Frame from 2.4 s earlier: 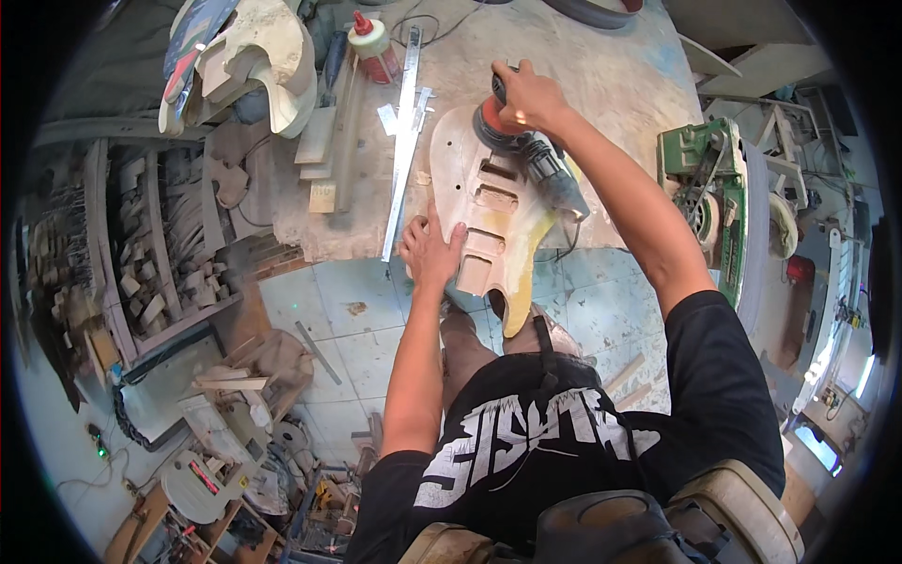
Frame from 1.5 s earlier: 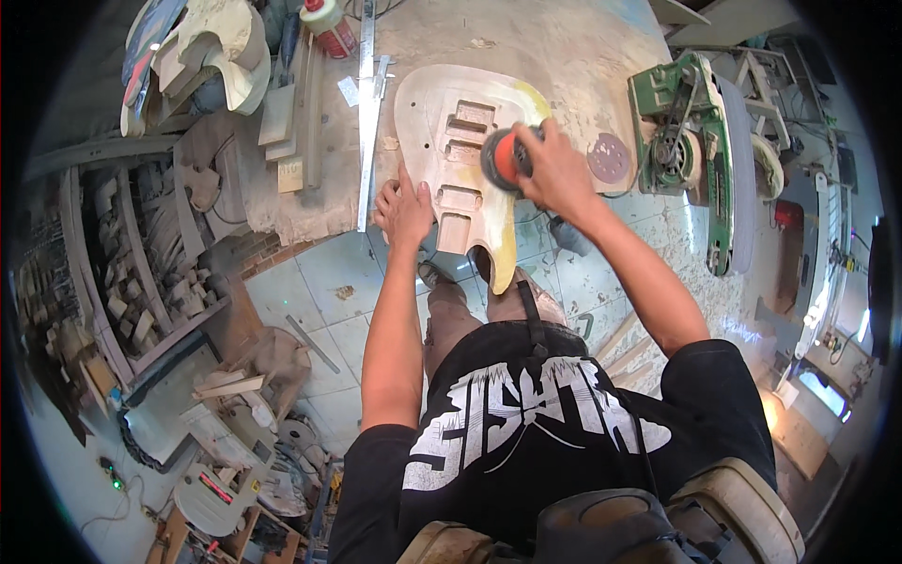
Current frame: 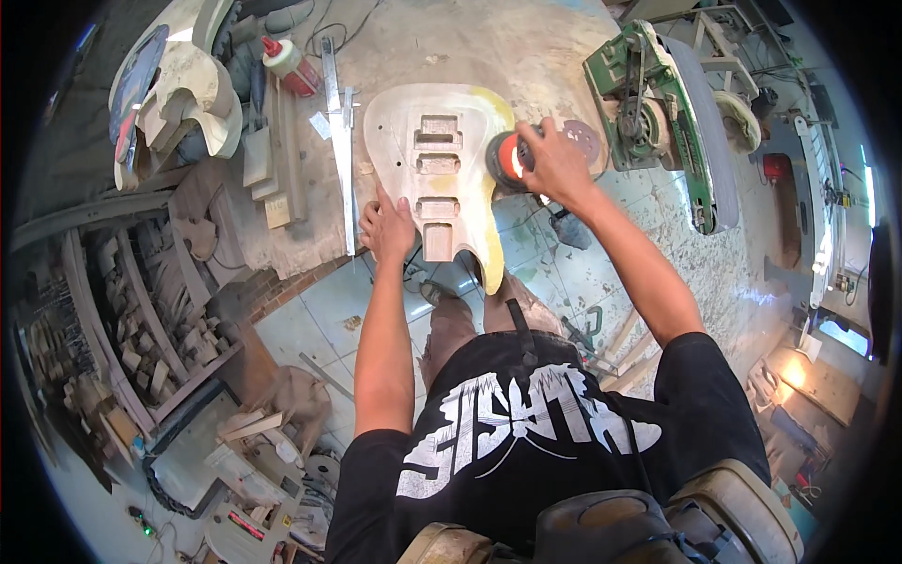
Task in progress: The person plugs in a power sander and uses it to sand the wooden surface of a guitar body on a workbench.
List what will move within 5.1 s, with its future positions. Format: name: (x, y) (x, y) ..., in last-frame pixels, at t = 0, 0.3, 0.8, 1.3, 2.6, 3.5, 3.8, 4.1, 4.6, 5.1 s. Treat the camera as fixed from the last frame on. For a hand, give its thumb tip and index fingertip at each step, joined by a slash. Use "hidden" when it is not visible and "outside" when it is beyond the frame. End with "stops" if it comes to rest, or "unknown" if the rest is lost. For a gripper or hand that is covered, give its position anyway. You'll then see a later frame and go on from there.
orange and black power sander: (521, 165) (526, 181) (523, 191) (524, 169) (536, 131) (527, 110) (498, 123) (512, 98) (496, 123) (508, 223)
right hand: (532, 167)/(523, 127) (534, 190)/(522, 151) (531, 200)/(517, 162) (534, 177)/(520, 140) (543, 132)/(532, 93) (524, 98)/(513, 65) (510, 123)/(487, 87) (508, 82)/(487, 48) (511, 130)/(482, 94) (529, 234)/(505, 204)

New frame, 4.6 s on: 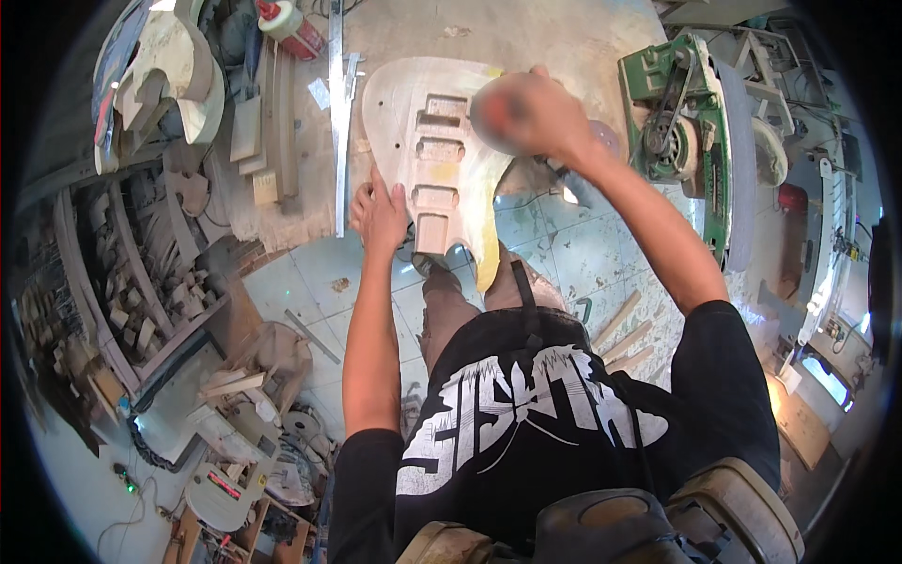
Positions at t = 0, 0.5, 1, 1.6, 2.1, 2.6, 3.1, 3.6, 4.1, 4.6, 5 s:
orange and black power sander: (510, 117) (507, 228) (501, 260) (547, 252) (525, 216) (526, 207) (514, 227) (518, 237) (523, 221) (523, 212) (530, 205)
pale wooden guitar body with yellow edge: (438, 162) (441, 157) (442, 154) (449, 120) stops
left hand: (398, 189)/(371, 167) (422, 186)/(372, 161) (423, 182)/(371, 157) (428, 149)/(379, 137) (430, 150)/(382, 138) (431, 148)/(384, 139) (432, 148)/(386, 138) (432, 147)/(385, 135) stops
right hand: (526, 126)/(499, 83) (527, 241)/(506, 209) (516, 272)/(504, 236) (555, 268)/(566, 230) (537, 230)/(536, 190) (532, 215)/(535, 172) (523, 244)/(525, 200) (528, 254)/(530, 212) (530, 232)/(534, 190) (530, 224)/(532, 180) (537, 218)/(542, 176)

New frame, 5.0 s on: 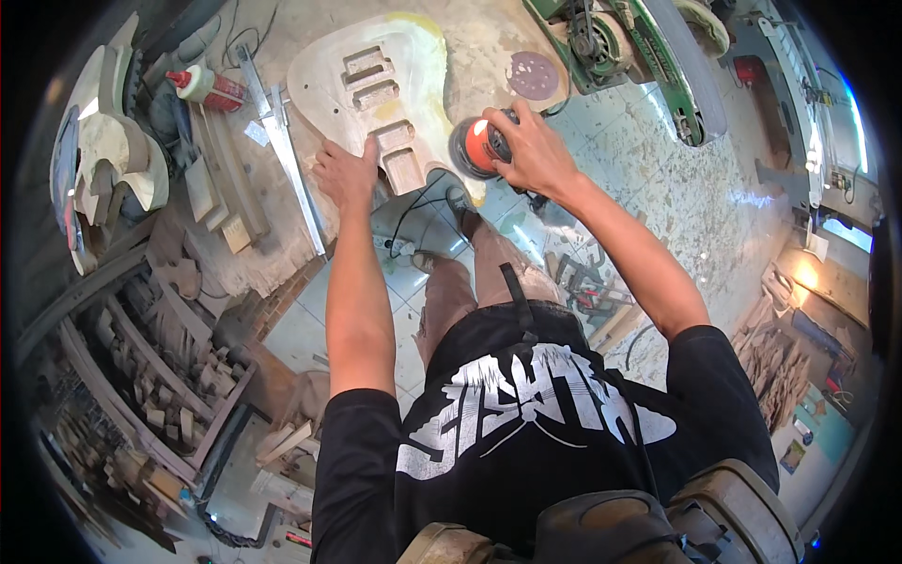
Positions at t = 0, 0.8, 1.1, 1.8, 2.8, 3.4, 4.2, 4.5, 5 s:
orange and black power sander: (488, 149) (486, 178) (510, 128) (475, 174) (470, 150) (467, 121) (471, 130) (472, 136) (464, 111)
right hand: (501, 159)/(486, 116) (503, 191)/(481, 154) (517, 138)/(517, 95) (495, 184)/(474, 144) (486, 153)/(462, 111) (481, 120)/(456, 82) (485, 135)/(464, 94) (489, 142)/(462, 103) (484, 114)/(454, 78)

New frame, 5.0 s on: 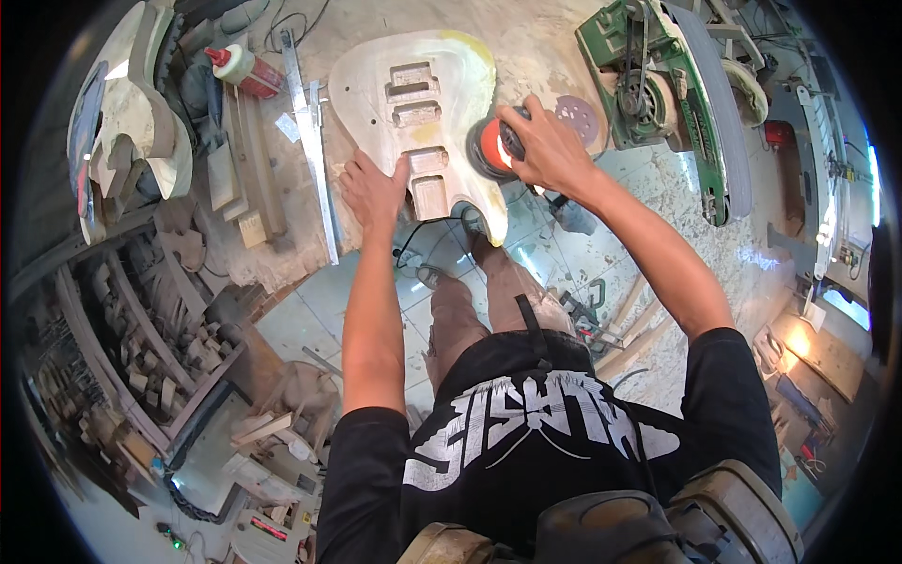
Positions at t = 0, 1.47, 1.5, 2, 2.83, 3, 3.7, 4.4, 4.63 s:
orange and black power sander: (503, 149) (488, 119) (493, 114) (499, 98) (514, 121) (500, 148) (508, 110) (525, 80) (501, 109)
right hand: (522, 156)/(501, 115) (506, 125)/(486, 82) (507, 118)/(488, 75) (508, 97)/(495, 57) (528, 130)/(505, 90) (520, 154)/(494, 115) (524, 118)/(502, 75) (530, 72)/(517, 32) (522, 118)/(495, 77)

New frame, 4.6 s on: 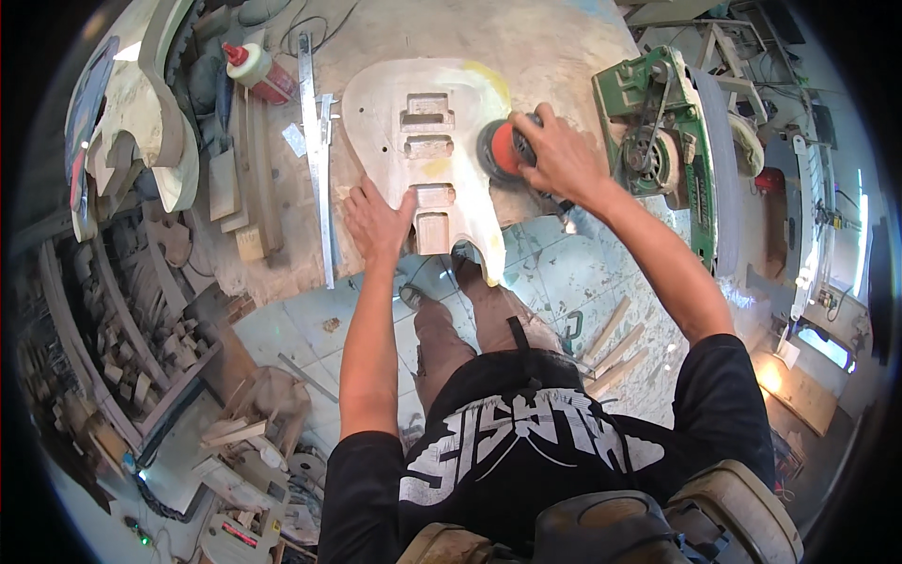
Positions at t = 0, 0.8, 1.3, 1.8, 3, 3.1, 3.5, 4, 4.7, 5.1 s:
orange and black power sander: (514, 152) (485, 178) (484, 173) (566, 172) (581, 235) (574, 225) (572, 246) (566, 254) (557, 262) (564, 253)
pale wooden guitar body with yellow edge: (428, 159) (429, 157) (429, 159) (426, 161) (461, 206) stops
left hand: (410, 192)/(364, 179) (412, 189)/(364, 176) (411, 189)/(364, 176) (404, 194)/(364, 174) (421, 185)/(400, 155) stops
right hand: (533, 163)/(514, 119) (510, 190)/(482, 153) (505, 184)/(481, 141) (571, 179)/(578, 137) (587, 251)/(591, 213) (582, 238)/(585, 200) (581, 268)/(584, 236) (574, 279)/(575, 248) (564, 293)/(563, 262) (570, 276)/(571, 241)

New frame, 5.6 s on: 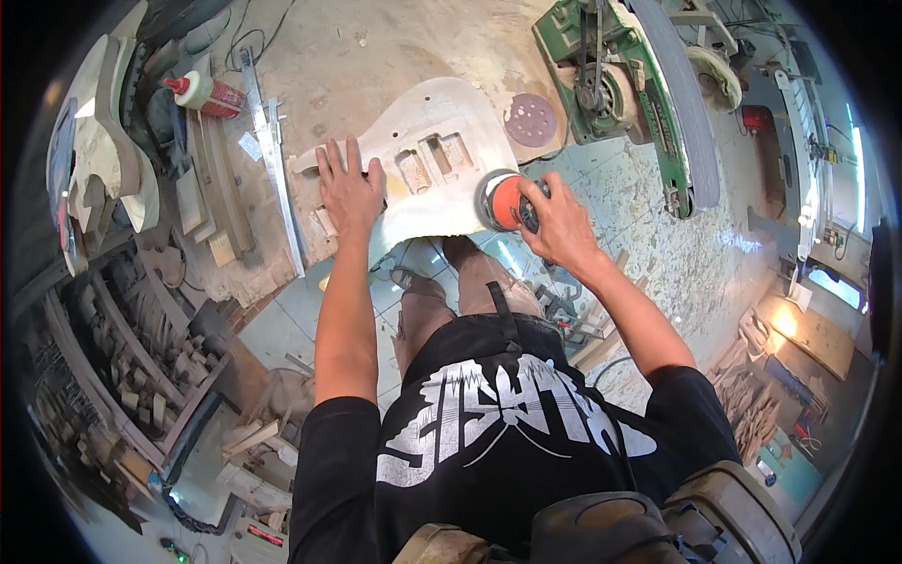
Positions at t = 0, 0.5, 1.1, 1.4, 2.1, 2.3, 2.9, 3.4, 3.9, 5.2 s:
orange and black power sander: (513, 204) (494, 121) (489, 98) (493, 100) (492, 111) (478, 115) (480, 92) (477, 100) stops
right hand: (525, 221)/(522, 179) (503, 116)/(496, 71) (493, 90)/(486, 45) (497, 95)/(492, 51) (494, 104)/(492, 59) (488, 117)/(481, 71) (470, 66)/(459, 31) (466, 78)/(458, 42) stops

